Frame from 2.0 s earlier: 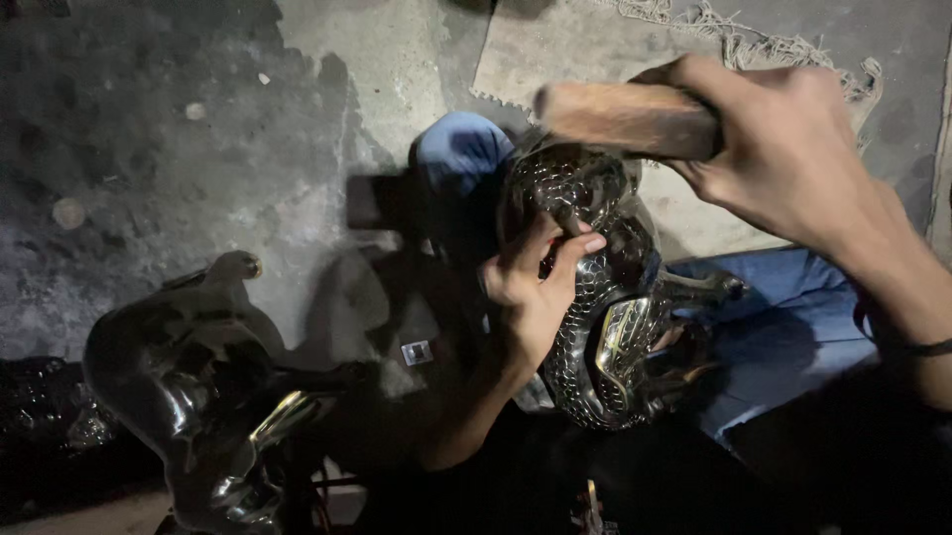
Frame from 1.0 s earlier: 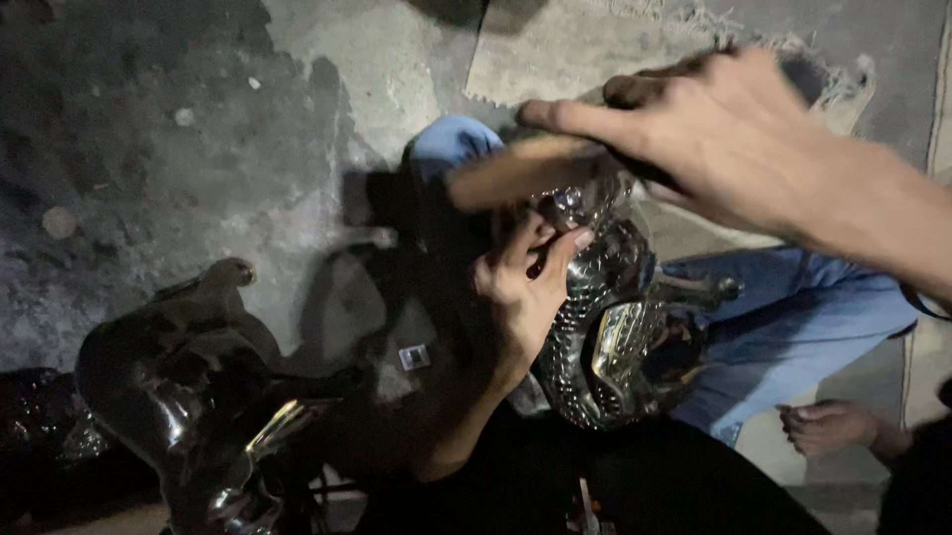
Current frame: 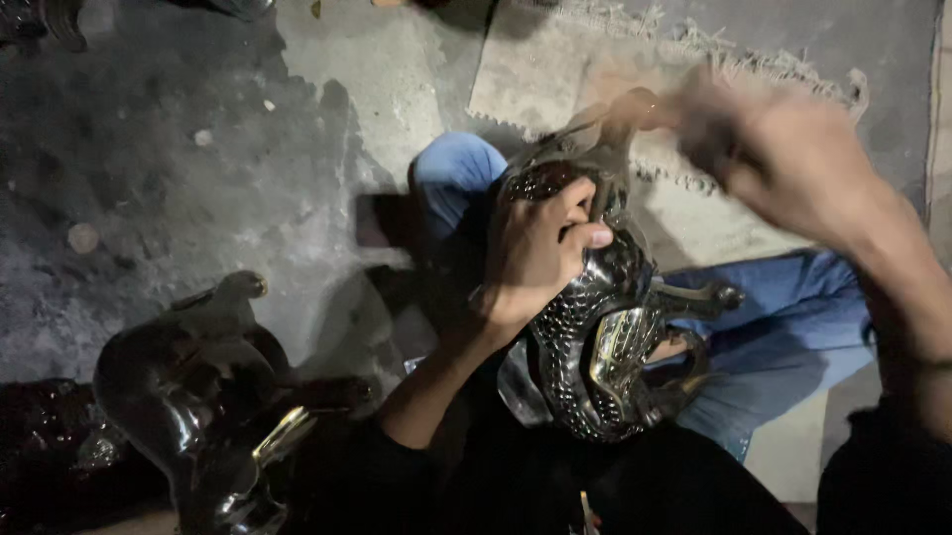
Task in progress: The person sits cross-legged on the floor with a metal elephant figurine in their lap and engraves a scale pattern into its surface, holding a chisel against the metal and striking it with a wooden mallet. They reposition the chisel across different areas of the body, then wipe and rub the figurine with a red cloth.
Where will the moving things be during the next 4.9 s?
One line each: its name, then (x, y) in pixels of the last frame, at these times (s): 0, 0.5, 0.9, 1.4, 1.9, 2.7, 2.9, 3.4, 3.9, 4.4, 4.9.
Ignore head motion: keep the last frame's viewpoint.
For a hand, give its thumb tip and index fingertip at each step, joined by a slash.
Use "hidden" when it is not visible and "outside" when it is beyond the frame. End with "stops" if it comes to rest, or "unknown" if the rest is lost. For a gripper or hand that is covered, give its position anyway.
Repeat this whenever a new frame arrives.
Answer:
wooden mallet stick: (699, 119) (851, 262) (843, 308) (772, 293) (763, 253) (724, 185) (791, 84) (726, 155) (746, 135) (682, 117) (611, 147)
metal chisel: (593, 205) (640, 210) (660, 249) (659, 256) (658, 235) (624, 200) (597, 205) (584, 218) (606, 204) (574, 223) (552, 242)
left hand: (606, 231)/(598, 200) (631, 239)/(654, 195) (621, 268)/(667, 254) (627, 274)/(677, 259) (628, 260)/(668, 216) (610, 234)/(618, 186) (604, 231)/(592, 212) (596, 240)/(597, 212) (606, 228)/(601, 192) (581, 237)/(574, 221) (565, 251)/(565, 245)
right hand: (713, 157)/(684, 116) (793, 275)/(833, 256) (788, 307)/(813, 304) (725, 308)/(773, 259) (744, 281)/(753, 210) (726, 224)/(709, 146) (741, 154)/(798, 74) (703, 191)/(719, 123) (702, 172)/(724, 116) (697, 166)/(658, 64) (658, 147)/(569, 102)

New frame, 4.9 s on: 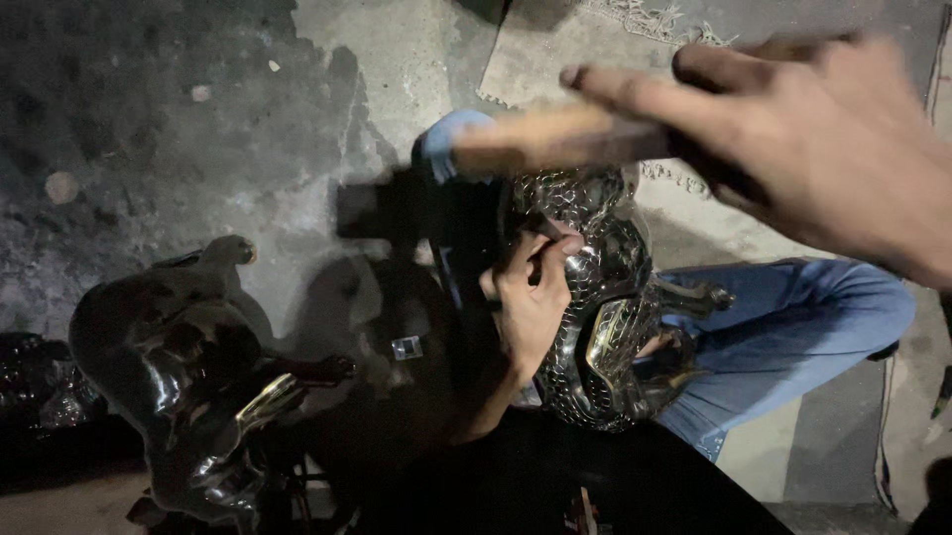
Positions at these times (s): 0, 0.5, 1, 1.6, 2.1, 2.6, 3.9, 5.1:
wooden mallet stick: (625, 137) (784, 173) (752, 301) (790, 335) (732, 297) (772, 276) (696, 149) (679, 177)
metal chisel: (553, 230) (510, 170) (665, 273) (670, 291) (662, 259) (655, 238) (608, 202) (547, 228)
left hand: (566, 240)/(566, 235) (546, 196)/(524, 170) (622, 283)/(694, 272) (622, 286)/(685, 286) (617, 268)/(670, 250) (617, 258)/(669, 221) (596, 232)/(606, 197) (568, 244)/(563, 243)
right hand: (670, 141)/(588, 86) (752, 217)/(785, 129) (712, 313)/(738, 304) (727, 322)/(775, 305) (710, 324)/(733, 277) (736, 297)/(770, 244) (707, 194)/(692, 138) (735, 213)/(669, 136)

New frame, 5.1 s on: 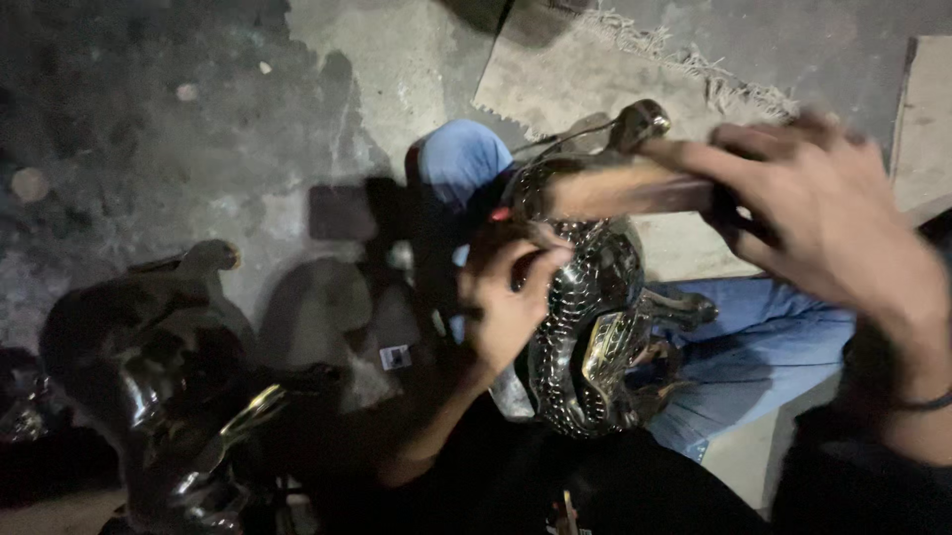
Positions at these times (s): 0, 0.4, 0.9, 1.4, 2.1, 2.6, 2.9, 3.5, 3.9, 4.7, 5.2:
wooden mallet stick: (669, 190) (763, 218) (803, 258) (799, 290) (807, 337) (756, 319) (720, 283) (774, 210) (657, 187) (527, 165) (687, 184)
metal chisel: (541, 238) (623, 234) (649, 255) (652, 271) (655, 287) (652, 280) (646, 267) (623, 241) (593, 236) (534, 254) (580, 232)
left hand: (562, 254)/(558, 253) (606, 258)/(635, 219) (612, 258)/(662, 238) (612, 280)/(660, 252) (605, 286)/(648, 282) (606, 278)/(651, 272) (603, 275)/(646, 246) (565, 260)/(614, 225) (574, 251)/(590, 223) (541, 264)/(551, 267) (585, 251)/(592, 233)
right hand: (723, 227)/(661, 150) (728, 251)/(766, 208) (739, 268)/(783, 243) (730, 304)/(812, 270) (736, 321)/(849, 313) (717, 322)/(727, 297) (709, 313)/(730, 256) (731, 240)/(767, 177) (705, 218)/(661, 157) (598, 184)/(548, 130) (693, 230)/(707, 166)

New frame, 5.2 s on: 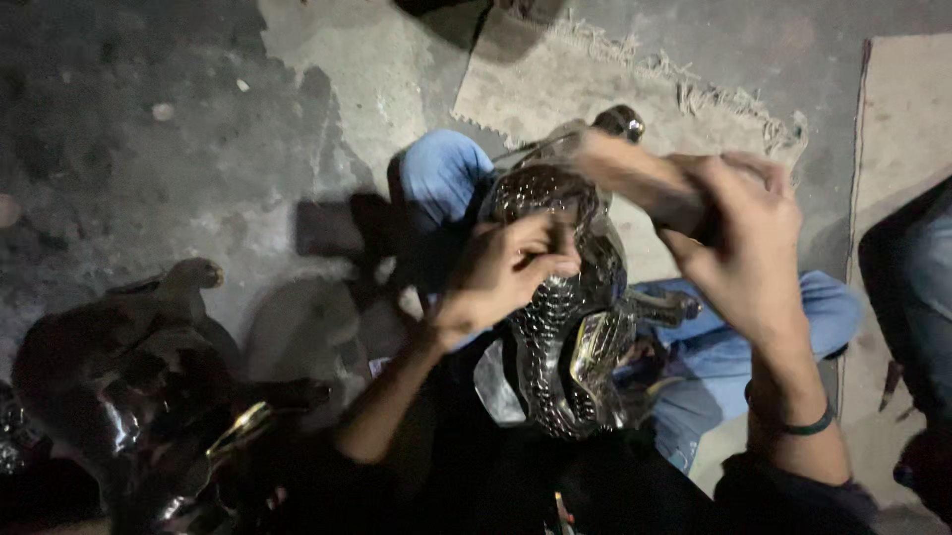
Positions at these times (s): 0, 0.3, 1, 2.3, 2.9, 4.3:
wooden mallet stick: (662, 187) (712, 206) (691, 244) (804, 321) (761, 244) (604, 186)
metal chisel: (562, 238) (589, 238) (618, 249) (582, 222) (593, 239) (563, 250)
left hand: (568, 256)/(573, 238) (574, 262)/(586, 251) (589, 266)/(622, 234) (576, 243)/(595, 230) (572, 257)/(585, 229) (558, 272)/(559, 281)
right hand: (671, 231)/(680, 169) (663, 245)/(701, 222) (712, 289)/(695, 208) (757, 319)/(789, 304) (727, 254)/(758, 242) (672, 222)/(633, 178)

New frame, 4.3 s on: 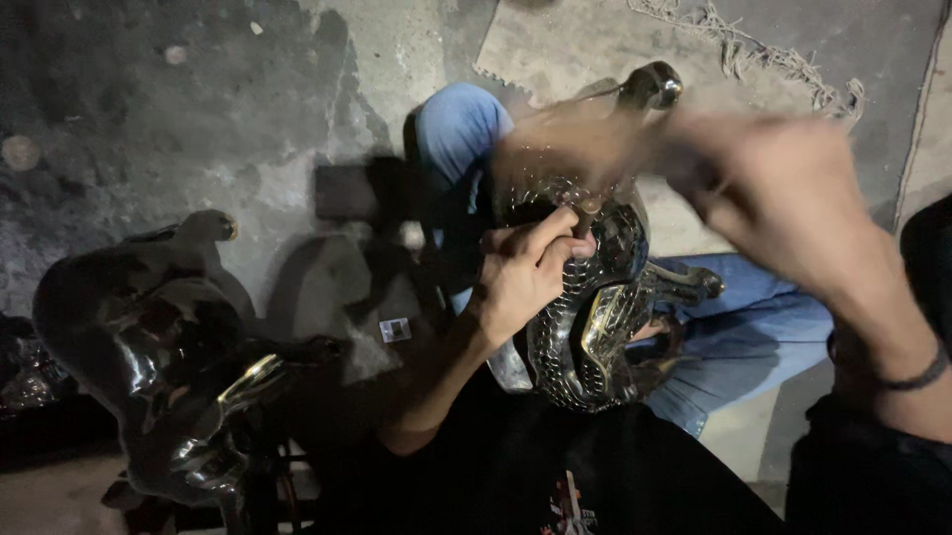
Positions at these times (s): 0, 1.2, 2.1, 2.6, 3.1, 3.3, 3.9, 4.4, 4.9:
wooden mallet stick: (632, 152) (817, 234) (720, 146) (669, 131) (625, 182) (593, 187) (562, 186) (721, 132) (823, 160)
metal chisel: (583, 218) (643, 243) (605, 219) (595, 212) (581, 234) (571, 234) (550, 244) (552, 223) (602, 219)
left hand: (576, 241)/(577, 251) (600, 245)/(645, 228) (579, 237)/(594, 214) (565, 232)/(590, 215) (567, 237)/(586, 235) (564, 237)/(577, 231) (561, 249)/(567, 246) (567, 236)/(568, 224) (589, 248)/(590, 243)
right hand: (702, 193)/(665, 144) (766, 238)/(795, 221) (691, 183)/(695, 135) (700, 153)/(711, 110) (698, 182)/(658, 125) (666, 170)/(612, 118) (632, 151)/(573, 94) (732, 182)/(724, 106) (754, 174)/(790, 126)

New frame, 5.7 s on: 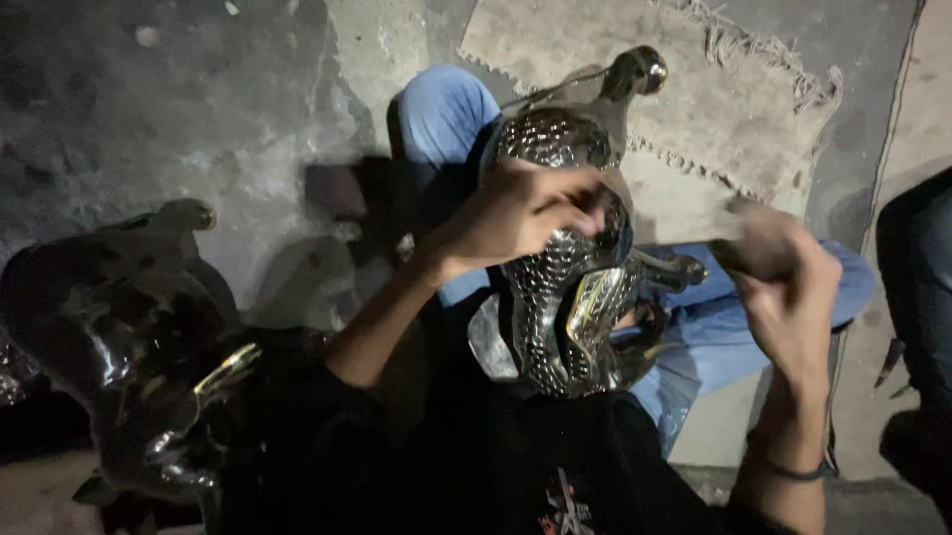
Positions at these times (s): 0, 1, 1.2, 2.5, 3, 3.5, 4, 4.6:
wooden mallet stick: (763, 245) (820, 321) (836, 314) (730, 186) (762, 148) (817, 57) (743, 109) (674, 100)
metal chisel: (592, 193) (507, 184) (491, 167) (520, 104) (621, 150) (625, 149) (626, 153) (608, 157)
engraved metal animal figurine: (562, 256) (575, 236) (570, 240) (583, 249) stops
left hand: (587, 214)/(609, 193) (541, 219)/(536, 194) (520, 209)/(507, 177) (547, 146)/(541, 110) (588, 178)/(633, 146) (589, 172)/(635, 124) (588, 178)/(630, 132) (574, 179)/(602, 140)
right hand: (738, 273)/(747, 220) (753, 294)/(766, 303) (729, 283)/(754, 264) (692, 221)/(703, 219) (715, 191)/(757, 184) (740, 125)/(796, 72) (739, 148)/(751, 91) (706, 131)/(699, 45)

